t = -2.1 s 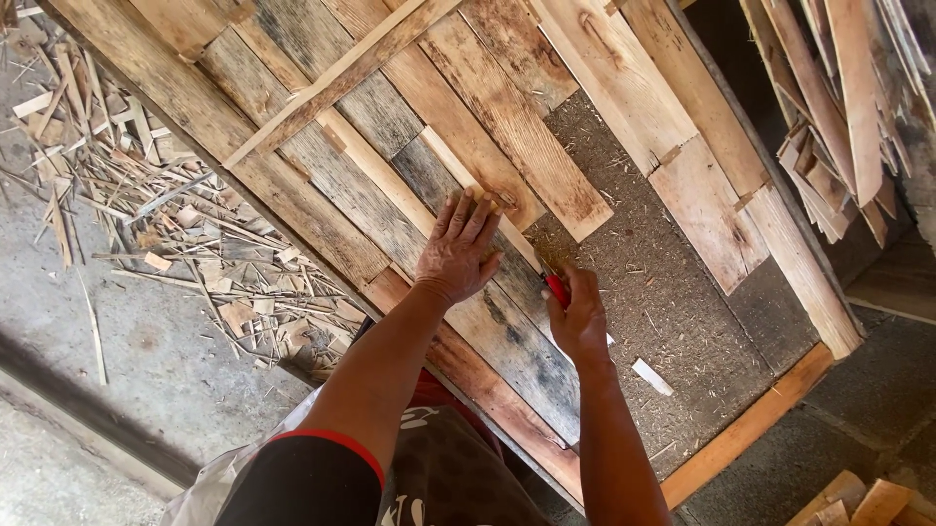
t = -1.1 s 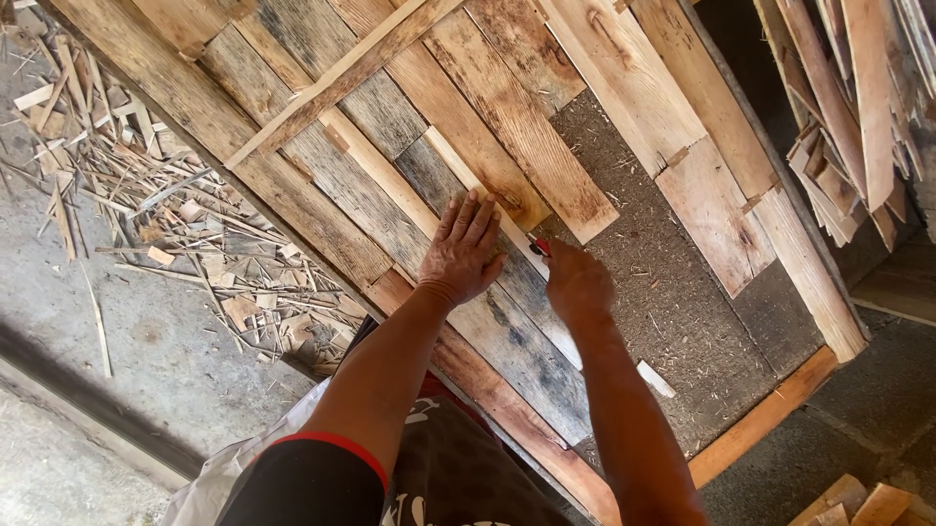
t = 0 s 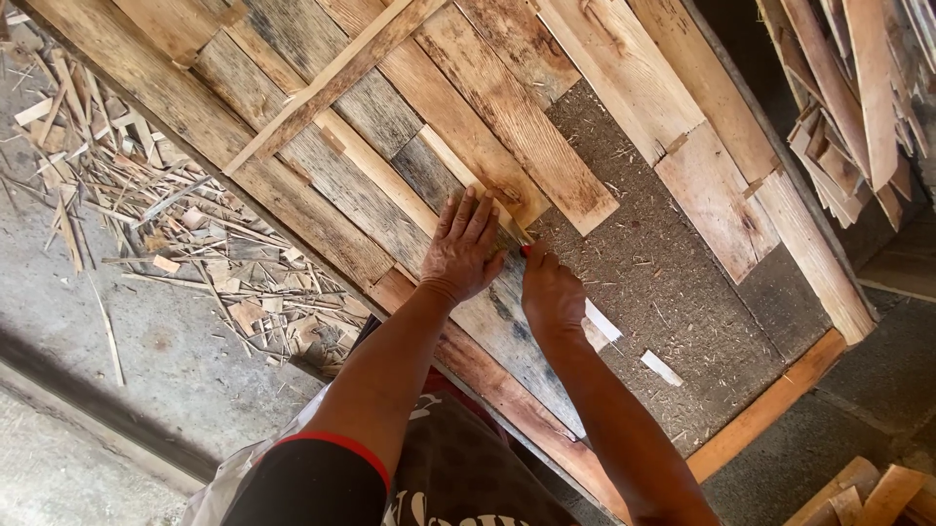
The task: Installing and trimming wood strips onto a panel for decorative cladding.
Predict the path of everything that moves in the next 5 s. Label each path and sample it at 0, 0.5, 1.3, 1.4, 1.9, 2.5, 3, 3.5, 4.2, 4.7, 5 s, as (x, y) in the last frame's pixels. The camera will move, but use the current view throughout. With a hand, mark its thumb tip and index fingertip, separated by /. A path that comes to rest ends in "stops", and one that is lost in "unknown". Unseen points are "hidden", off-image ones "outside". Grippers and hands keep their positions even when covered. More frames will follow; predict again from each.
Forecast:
red utility knife: (526, 248) (552, 239) (553, 235) (554, 235) (551, 240) (541, 233) (528, 239) (622, 303) (677, 376) stops
left hand: (505, 249)/(493, 203) (505, 247)/(493, 200) (505, 248)/(493, 202) (505, 247)/(494, 202) (505, 247)/(495, 201) (503, 246)/(492, 201) (502, 248)/(492, 202) (504, 248)/(500, 202) (504, 254)/(503, 210) (510, 251)/(506, 209) (467, 229)/(469, 193)
right hand: (537, 258)/(550, 247) (548, 248)/(547, 247) (547, 248)/(552, 241) (547, 246)/(551, 238) (546, 247)/(547, 235) (540, 246)/(540, 240) (549, 262)/(538, 224) (609, 306)/(626, 289) (643, 347)/(662, 335) (563, 330)/(605, 308) (561, 327)/(603, 306)

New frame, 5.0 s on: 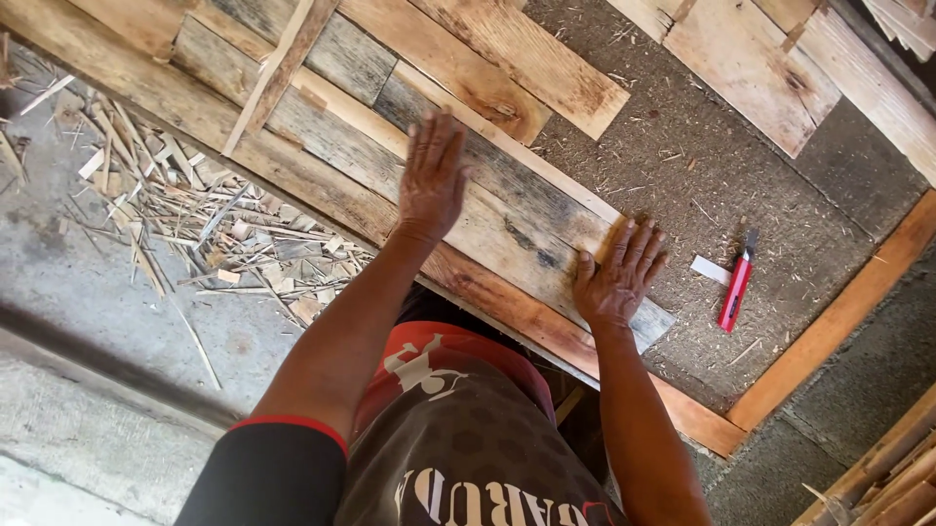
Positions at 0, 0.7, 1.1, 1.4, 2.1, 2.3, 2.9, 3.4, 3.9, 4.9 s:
red utility knife: (737, 283) (737, 283) (737, 283) (737, 283) (737, 283) (737, 283) (737, 283) (737, 283) (737, 283) (769, 269)
left hand: (463, 160)/(455, 119) (406, 176)/(363, 129) (423, 162)/(380, 107) (424, 153)/(384, 99) (425, 144)/(386, 93) (451, 134)/(407, 81) (505, 136)/(483, 78) (505, 139)/(486, 82) (506, 139)/(488, 81) (482, 154)/(452, 109)
right hand: (584, 248)/(632, 217) (582, 241)/(634, 213) (582, 243)/(634, 212) (583, 245)/(635, 213) (580, 244)/(630, 215) (581, 244)/(631, 215) (583, 245)/(633, 216) (584, 245)/(647, 222) (670, 270)/(721, 259) (748, 288)/(757, 288)

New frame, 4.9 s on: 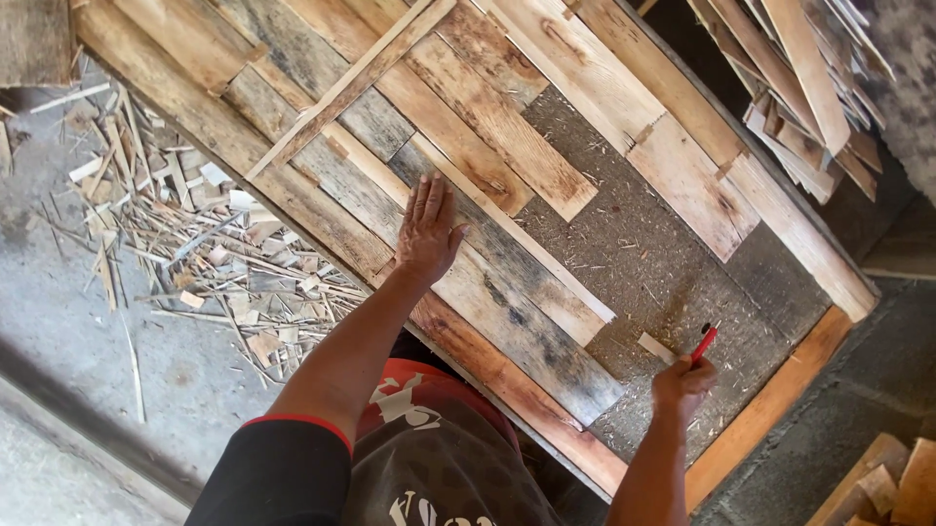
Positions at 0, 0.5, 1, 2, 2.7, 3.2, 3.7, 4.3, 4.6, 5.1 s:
red utility knife: (702, 345) (523, 225) (465, 181) (457, 180) (466, 192) (473, 198) (479, 204) (493, 216) (496, 218) (503, 224)
right hand: (686, 361)/(693, 362) (529, 242)/(533, 211) (488, 213)/(474, 173) (489, 211)/(466, 173) (501, 229)/(476, 185) (507, 232)/(483, 193) (517, 236)/(490, 196) (529, 253)/(503, 209) (532, 258)/(506, 209) (539, 268)/(515, 217)

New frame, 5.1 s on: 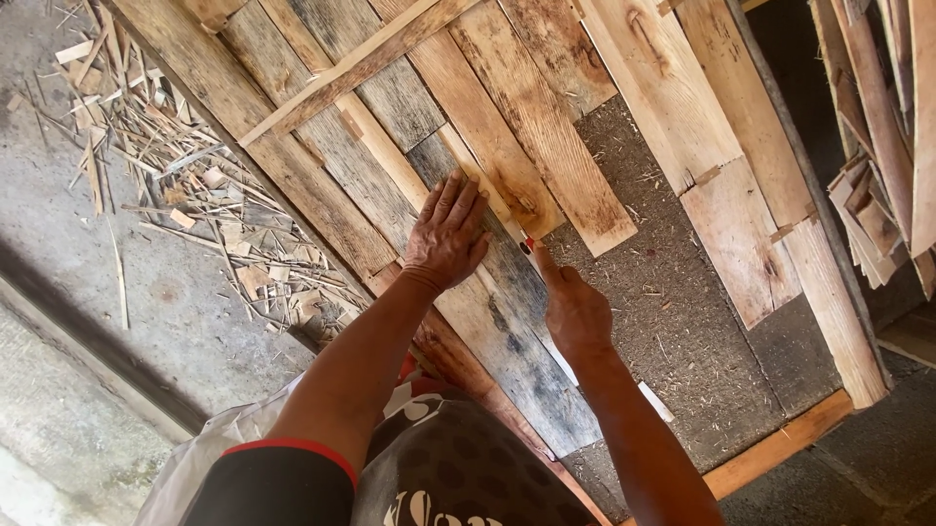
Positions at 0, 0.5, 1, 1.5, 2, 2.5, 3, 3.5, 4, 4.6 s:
red utility knife: (529, 245) (537, 253) (544, 261) (552, 263) (559, 271) (568, 283) (580, 299) (587, 309) (590, 317) (599, 333)
right hand: (555, 300)/(545, 243) (567, 307)/(553, 252) (578, 306)/(560, 256) (578, 297)/(564, 256) (591, 301)/(569, 262) (603, 316)/(580, 278) (605, 328)/(593, 293) (614, 336)/(598, 302) (620, 347)/(598, 315) (625, 363)/(609, 329)

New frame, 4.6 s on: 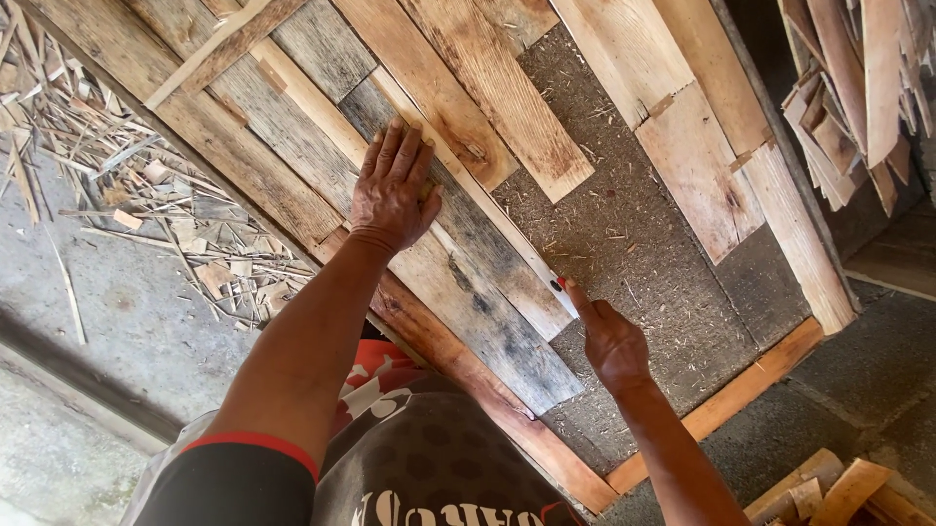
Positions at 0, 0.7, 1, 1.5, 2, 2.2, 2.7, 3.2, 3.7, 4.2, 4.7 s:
red utility knife: (562, 283) (580, 312) (591, 322) (595, 319) (606, 333) (611, 335) (674, 374) (671, 363) stops
thin wood sliver: hidden hidden hidden hidden hidden hidden (543, 266) (543, 266) (529, 241) (584, 286) (587, 370)
left hand: (440, 183)/(425, 139) (441, 185)/(426, 140) (443, 186)/(429, 143) (441, 185)/(428, 141) (440, 183)/(427, 139) (441, 184)/(428, 140) (442, 185)/(430, 137) (440, 184)/(427, 136) (438, 182)/(426, 133) (439, 179)/(427, 131) (440, 173)/(427, 121)
right hand: (593, 313)/(574, 280) (614, 333)/(593, 303) (619, 342)/(598, 313) (627, 340)/(604, 315) (630, 351)/(611, 325) (631, 353)/(612, 325) (678, 384)/(669, 375) (593, 295)/(597, 290) (547, 262)/(553, 266) (614, 341)/(614, 348) (584, 437)/(589, 437)

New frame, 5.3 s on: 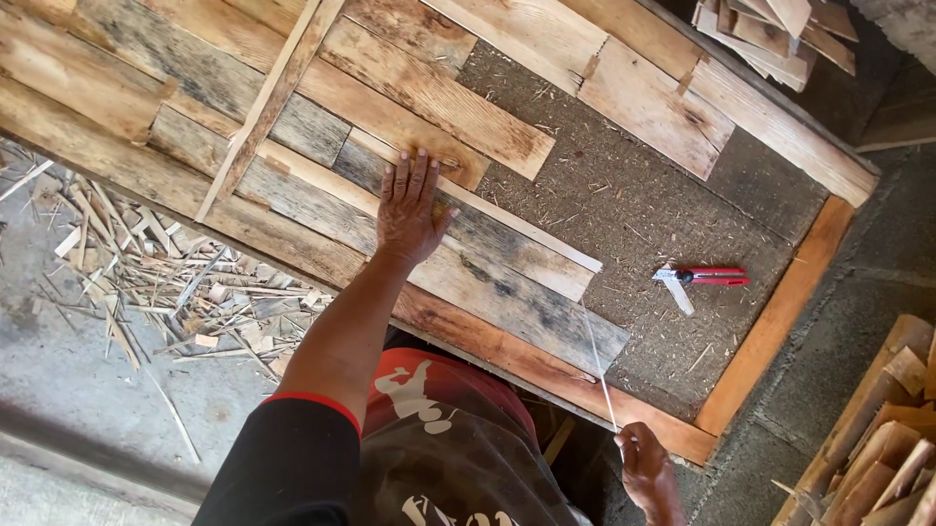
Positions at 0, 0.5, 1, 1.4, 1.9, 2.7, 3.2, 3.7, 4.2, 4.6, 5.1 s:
red utility knife: (711, 276) (711, 276) (711, 276) (711, 276) (711, 276) (711, 276) (583, 249) (620, 232) (550, 198) stops
thin wood sliver: (601, 373) (556, 363) (500, 364) (425, 380) (405, 367) hidden hidden hidden hidden hidden hidden
left hand: (458, 206)/(432, 155) (414, 218)/(372, 172) (212, 221)/(177, 193) (306, 236)/(294, 187) (236, 302)/(239, 268) (155, 394)/(160, 394) (189, 394)/(191, 388) (166, 359)/(163, 364) outside outside outside
right hand: (622, 437)/(621, 437) (584, 428)/(584, 430) (540, 413)/(536, 407) (473, 416)/(467, 415) (425, 396)/(427, 380) (566, 318)/(599, 283) (629, 260)/(630, 233) (638, 242)/(655, 232) (491, 287)/(506, 272) (332, 326)/(350, 313) (319, 348)/(336, 341)

